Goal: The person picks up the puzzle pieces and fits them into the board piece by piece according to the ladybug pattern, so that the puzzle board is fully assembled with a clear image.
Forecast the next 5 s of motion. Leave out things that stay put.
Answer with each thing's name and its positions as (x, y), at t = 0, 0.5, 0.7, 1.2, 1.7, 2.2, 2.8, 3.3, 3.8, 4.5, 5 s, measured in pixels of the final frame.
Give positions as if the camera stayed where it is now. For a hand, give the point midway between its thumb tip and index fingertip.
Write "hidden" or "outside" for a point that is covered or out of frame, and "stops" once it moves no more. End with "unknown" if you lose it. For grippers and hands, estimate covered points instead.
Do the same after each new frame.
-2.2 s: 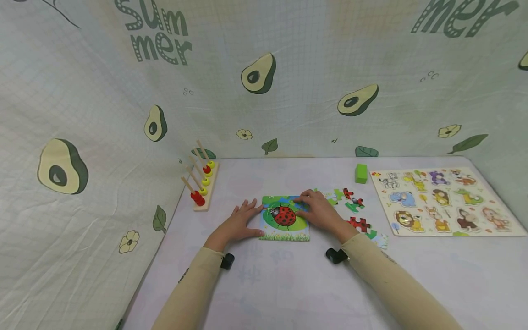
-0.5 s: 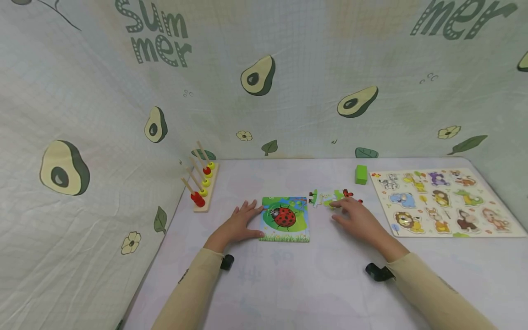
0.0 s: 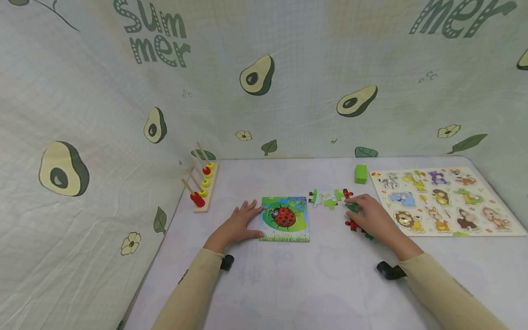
green ladybug-head puzzle piece: (352, 207) (352, 207) (352, 207) (355, 205) (356, 205) (357, 205) (353, 204) (345, 206) (334, 208) (314, 209) (297, 212)
right hand: (350, 209) (359, 205) (358, 206) (358, 206) (361, 203) (363, 203) (359, 203) (352, 206) (341, 210) (321, 211) (305, 213)

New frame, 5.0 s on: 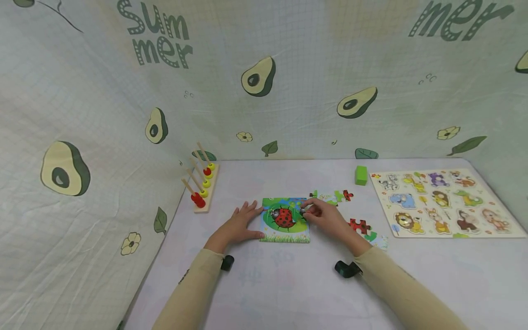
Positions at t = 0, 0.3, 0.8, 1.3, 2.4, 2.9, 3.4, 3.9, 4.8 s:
green ladybug-head puzzle piece: (298, 213) (289, 213) (277, 215) (272, 217) stops
right hand: (305, 213) (296, 215) (283, 216) (276, 218) (271, 220) (270, 222) (270, 221) (271, 220) (281, 218)

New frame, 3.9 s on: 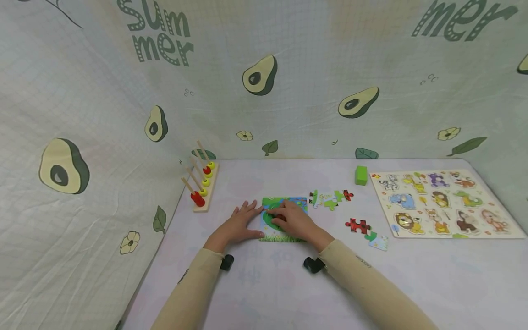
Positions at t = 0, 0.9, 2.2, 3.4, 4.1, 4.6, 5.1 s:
right hand: (271, 219) (281, 218) (318, 221) (358, 225) (362, 225) (364, 219) (363, 218)

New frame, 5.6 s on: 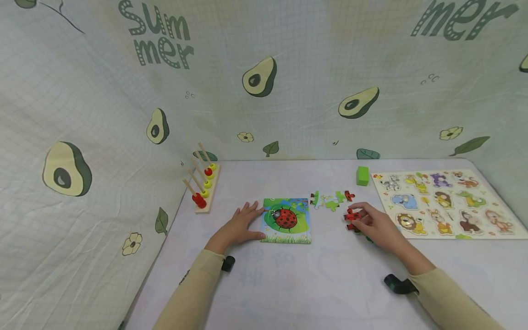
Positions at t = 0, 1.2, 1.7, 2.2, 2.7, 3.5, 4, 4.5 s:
red spotted puzzle piece: (352, 220) (333, 218) (320, 217) (307, 216) (296, 216) (286, 217) stops
right hand: (355, 217) (334, 215) (322, 214) (309, 213) (298, 214) (288, 214) stops

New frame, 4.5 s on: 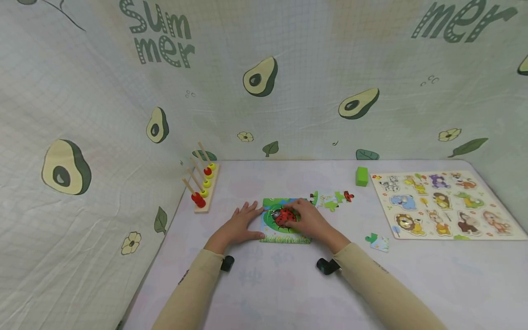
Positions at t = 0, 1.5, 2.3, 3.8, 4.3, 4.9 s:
right hand: (286, 217) (285, 221) (285, 221) (285, 221) (290, 219) (302, 219)

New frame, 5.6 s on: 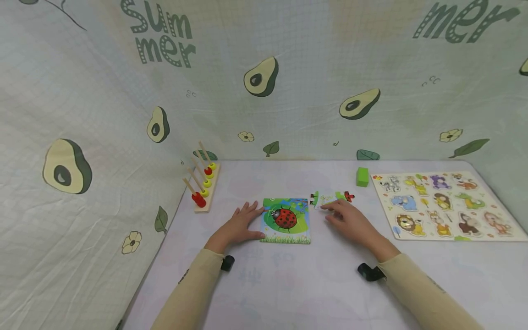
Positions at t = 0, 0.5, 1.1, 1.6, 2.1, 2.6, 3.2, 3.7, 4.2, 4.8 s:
light green and red puzzle piece: (346, 196) (346, 196) (346, 196) (349, 196) (351, 196) (352, 197) (351, 205) (346, 211) (344, 212) (339, 210)
right hand: (327, 215) (346, 203) (349, 197) (350, 198) (352, 197) (352, 198) (350, 202) (349, 205) stops

